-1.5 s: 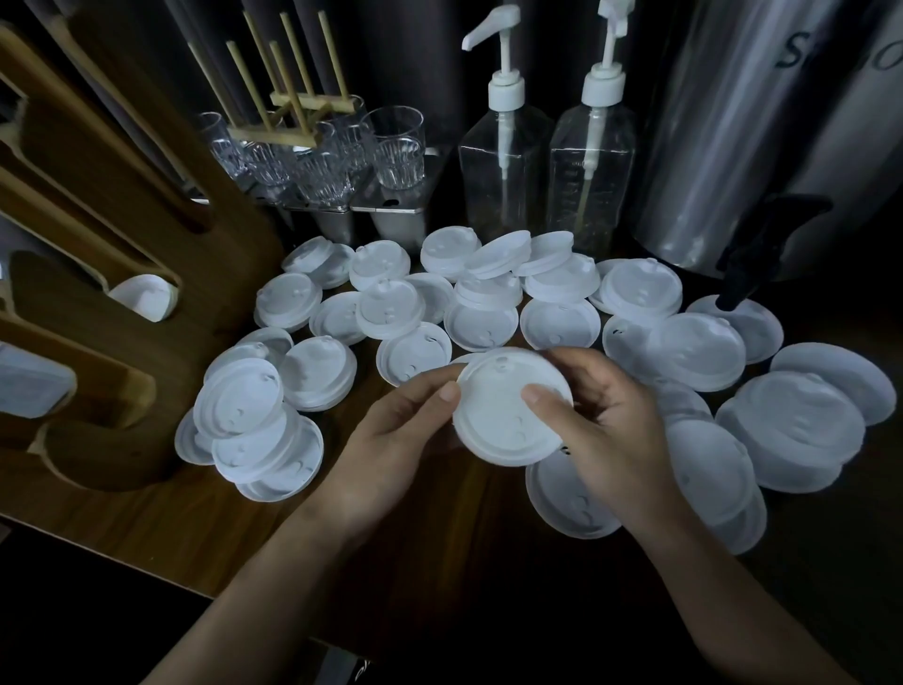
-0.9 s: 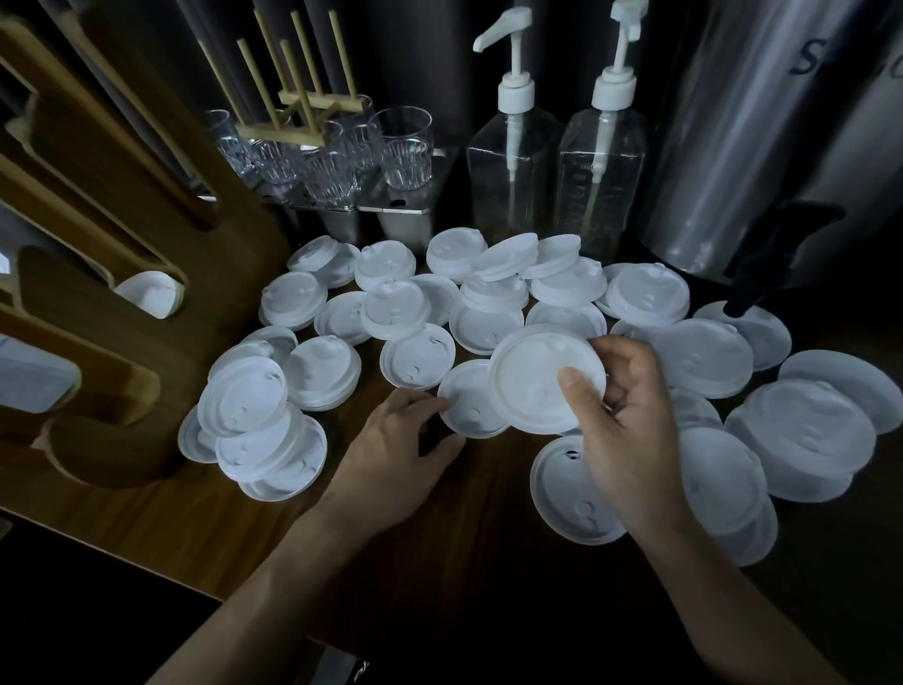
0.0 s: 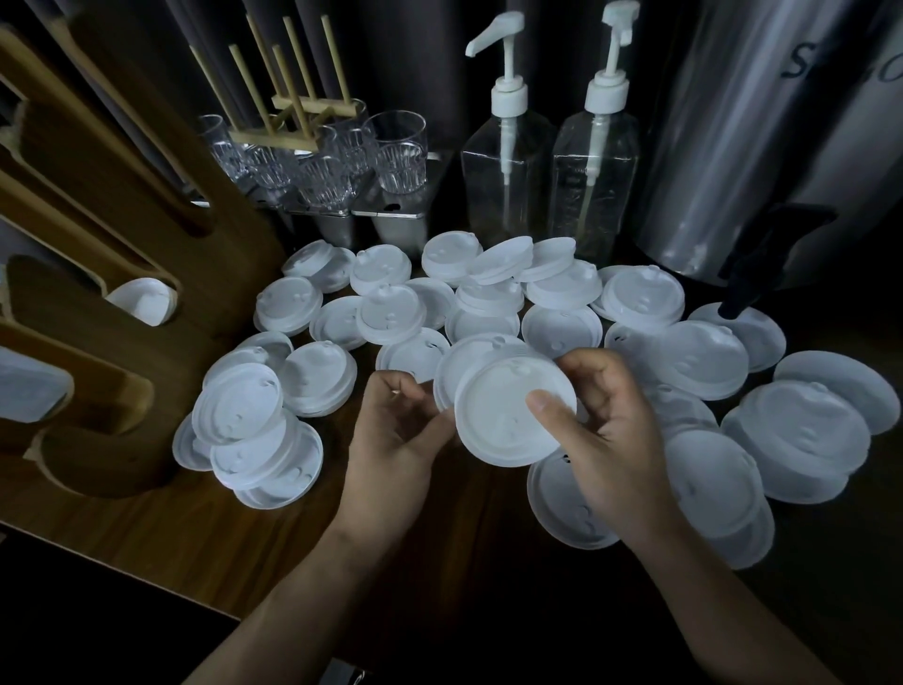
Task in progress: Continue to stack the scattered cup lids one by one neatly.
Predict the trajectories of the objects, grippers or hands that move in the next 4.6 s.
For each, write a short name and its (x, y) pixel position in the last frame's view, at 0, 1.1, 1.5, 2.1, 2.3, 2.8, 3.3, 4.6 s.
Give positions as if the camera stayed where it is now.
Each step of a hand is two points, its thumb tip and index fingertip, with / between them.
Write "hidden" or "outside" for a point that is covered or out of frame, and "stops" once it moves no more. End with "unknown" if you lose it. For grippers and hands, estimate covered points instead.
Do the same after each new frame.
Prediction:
white plastic cup lid: (413, 357) (413, 357) (413, 357) (413, 357) (413, 357) (413, 357) (413, 357) (434, 398)
left hand: (457, 419)/(431, 399) (466, 401)/(497, 377) (477, 417)/(495, 386) (494, 426)/(495, 384) (461, 397)/(496, 391) (478, 410)/(506, 399) (488, 415)/(510, 389) (439, 416)/(438, 398)
right hand: (533, 392)/(553, 371) (540, 389)/(542, 352) (539, 391)/(541, 353) (555, 384)/(559, 373) (551, 385)/(557, 379) (561, 376)/(558, 377) (549, 383)/(555, 377) (546, 382)/(556, 368)

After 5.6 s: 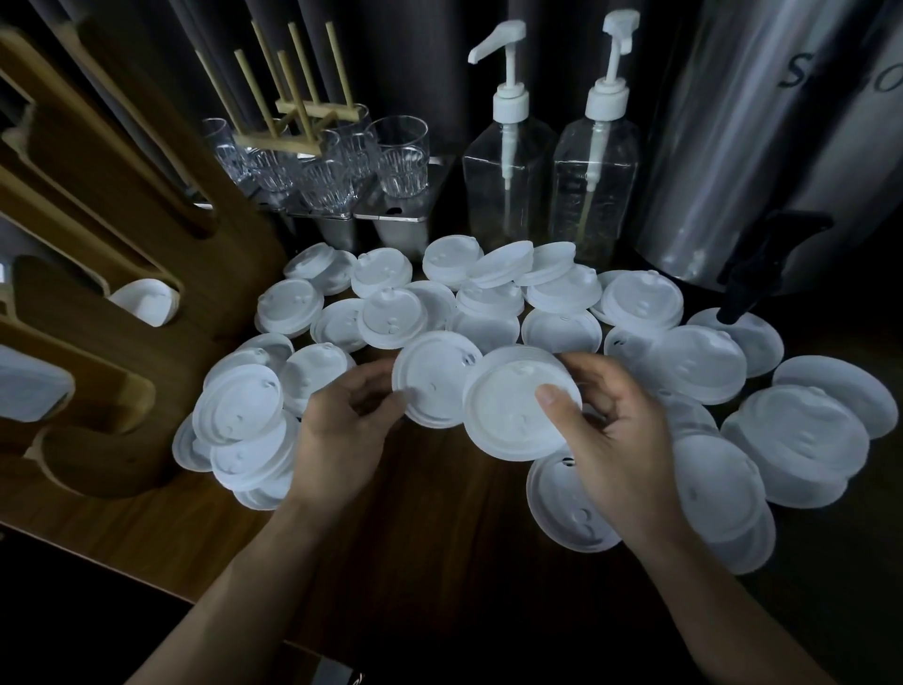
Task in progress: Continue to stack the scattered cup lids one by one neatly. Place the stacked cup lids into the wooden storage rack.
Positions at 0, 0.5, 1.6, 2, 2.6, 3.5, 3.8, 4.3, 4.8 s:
stack of white cup lids: (521, 404) (514, 405) (515, 414) (519, 412) (495, 408) (253, 308) (116, 237) outside outside
left hand: (406, 390)/(407, 362) (438, 405)/(427, 367) (471, 422)/(478, 375) (470, 398)/(491, 370) (431, 412)/(448, 338) (182, 282)/(243, 237) (63, 209)/(122, 176) outside outside
right hand: (543, 388)/(555, 363) (539, 393)/(548, 363) (537, 395)/(554, 362) (542, 390)/(543, 356) (505, 375)/(496, 331) (295, 257)/(315, 250) (197, 208)/(215, 196) outside outside

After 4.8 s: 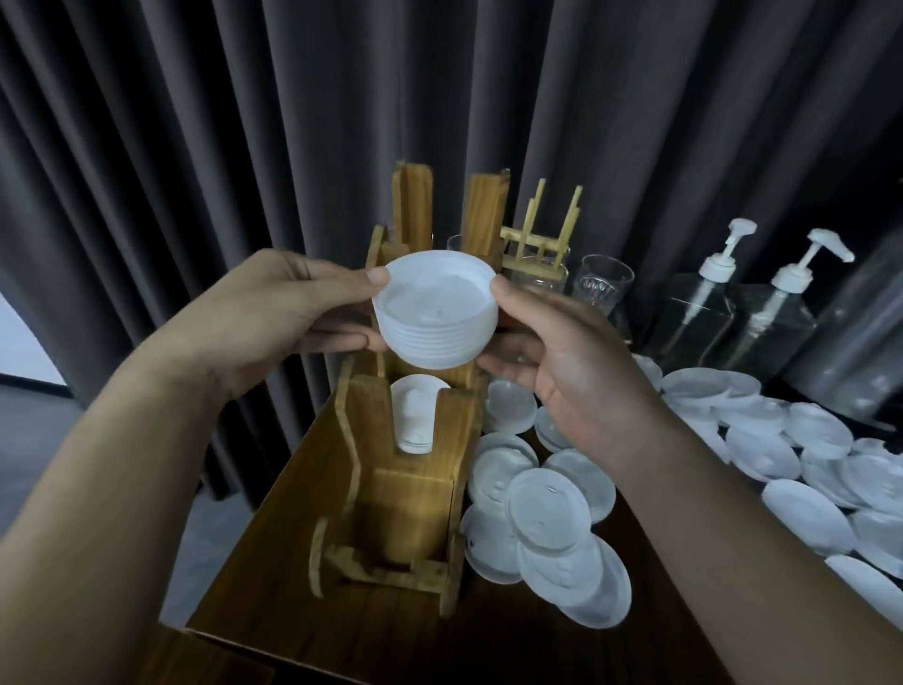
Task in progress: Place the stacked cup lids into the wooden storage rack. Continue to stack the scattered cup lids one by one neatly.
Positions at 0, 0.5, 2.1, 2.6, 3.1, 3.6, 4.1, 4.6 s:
stack of white cup lids: (437, 306) (424, 336) (420, 395) stops
left hand: (387, 274)/(402, 303) (381, 305)/(391, 328) (361, 394)/(372, 394) (354, 390)/(360, 392) (376, 343)/(383, 369) (463, 281)/(468, 301) (631, 411)/(640, 403) (570, 516)/(560, 498)
right hand: (497, 287)/(479, 294) (475, 322)/(469, 342) (451, 390)/(454, 394) (473, 407)/(462, 398) (487, 368)/(477, 375) (546, 306)/(532, 302) (655, 421)/(646, 406) (618, 522)/(608, 497)

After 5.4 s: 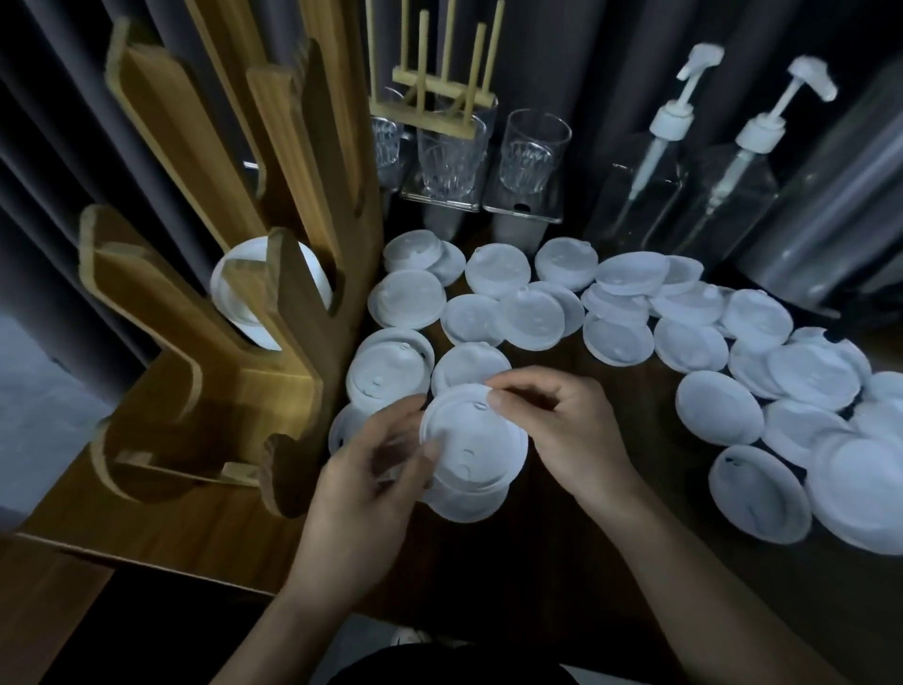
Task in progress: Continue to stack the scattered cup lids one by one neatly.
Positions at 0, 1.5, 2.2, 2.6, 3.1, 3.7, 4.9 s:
white plastic cup lid: (474, 435) (467, 427) (463, 425) (472, 440) (474, 448) (484, 454) (437, 415)
white plastic cup lid: (466, 486) (466, 486) (466, 486) (466, 486) (466, 486) (466, 486) (482, 477)
left hand: (437, 445)/(433, 399) (453, 464)/(433, 401) (445, 474)/(418, 405) (434, 457)/(429, 410) (430, 452)/(432, 421) (445, 477)/(445, 419) (404, 448)/(387, 393)
right hand: (493, 398)/(487, 389) (615, 386)/(611, 391) (502, 413)/(509, 427) (490, 410)/(491, 389) (495, 422)/(489, 399) (494, 412)/(488, 404) (485, 530)/(494, 439)

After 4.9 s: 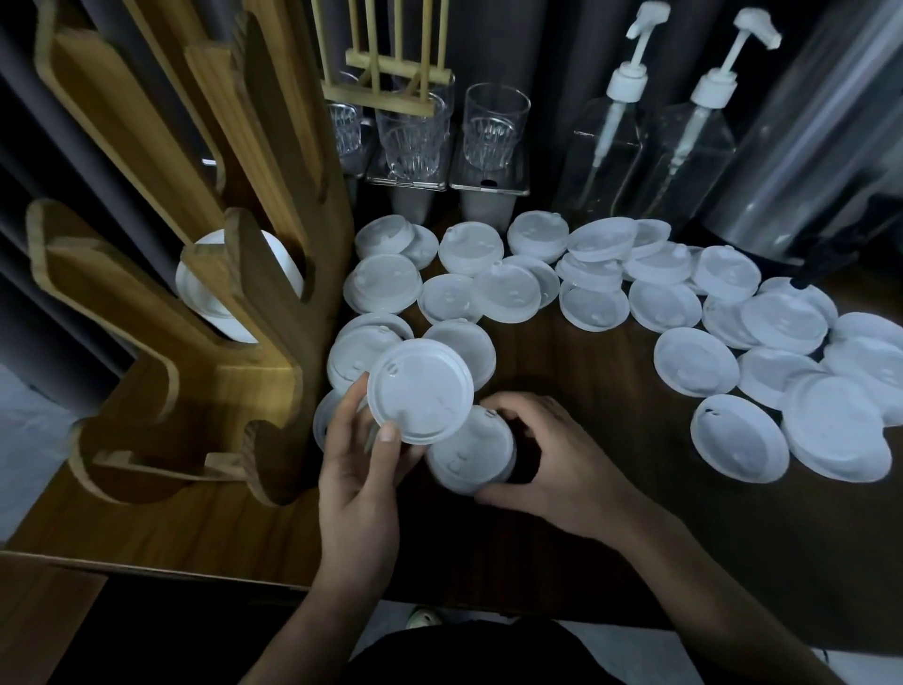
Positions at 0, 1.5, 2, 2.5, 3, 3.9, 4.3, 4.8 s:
white plastic cup lid: (419, 391) (470, 429) (475, 446) (479, 444) (470, 430) (471, 424) (445, 402) (429, 395)
white plastic cup lid: (470, 449) (517, 383) (519, 440) (484, 443) hidden hidden hidden hidden
left hand: (387, 425)/(366, 373) (424, 432)/(433, 391) (420, 429)/(446, 405) (424, 429)/(443, 397) (412, 428)/(436, 395) (427, 428)/(433, 392) (400, 416)/(399, 377) (390, 418)/(385, 373)
right hand: (476, 499)/(478, 411) (527, 375)/(517, 362) (496, 404)/(487, 391) (462, 401)/(453, 383) (441, 401)/(469, 348) (476, 391)/(463, 372) (511, 369)/(496, 347) (458, 403)/(453, 328)

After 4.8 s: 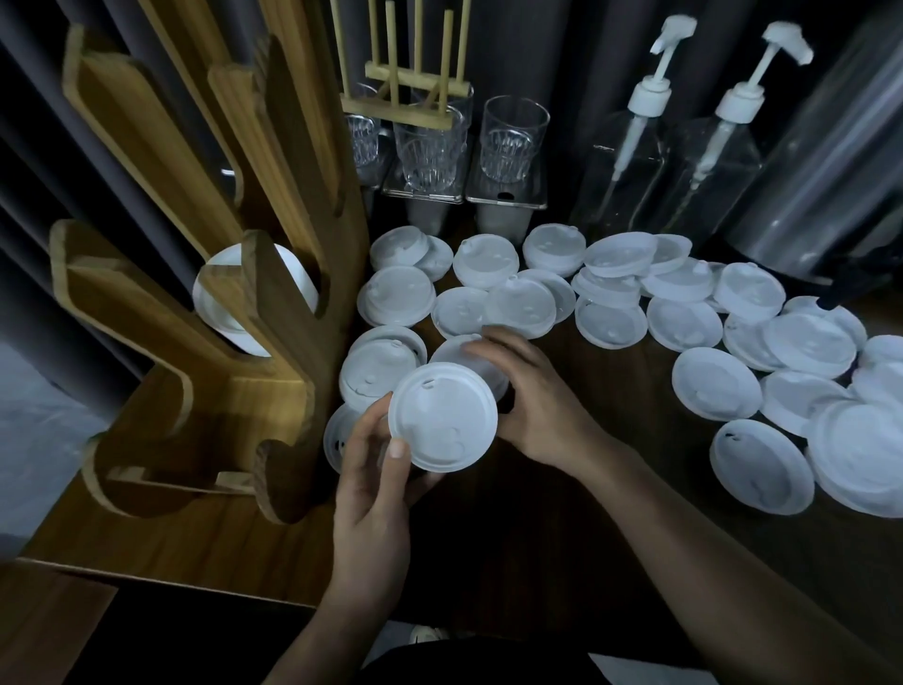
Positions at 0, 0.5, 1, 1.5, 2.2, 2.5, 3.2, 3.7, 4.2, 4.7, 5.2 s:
white plastic cup lid: (442, 417) (455, 418) (484, 411) (559, 393) (570, 401) (575, 422) (582, 416) (578, 417) (572, 414) (582, 392) (581, 394)
white plastic cup lid: (470, 366) (515, 366) (596, 341) (619, 372) hidden hidden hidden hidden hidden hidden hidden
white plastic cup lid: hidden hidden (506, 371) (506, 371) (506, 371) (506, 371) (506, 371) (506, 371) (506, 371) (506, 371) (530, 396)
left hand: (402, 440)/(397, 392) (417, 439)/(412, 398) (451, 432)/(440, 395) (535, 414)/(508, 364) (545, 412)/(528, 370) (537, 402)/(543, 385) (547, 408)/(532, 401) (544, 404)/(536, 401) (530, 399)/(532, 396) (509, 416)/(480, 377) (515, 407)/(512, 366)
right hand: (470, 421)/(466, 344) (495, 407)/(518, 343) (612, 333)/(578, 327) (598, 380)/(585, 356) (572, 386)/(571, 357) (574, 392)/(585, 383) (579, 390)/(570, 365) (574, 398)/(568, 369) (576, 398)/(570, 376) (595, 379)/(590, 356) (594, 381)/(589, 358)

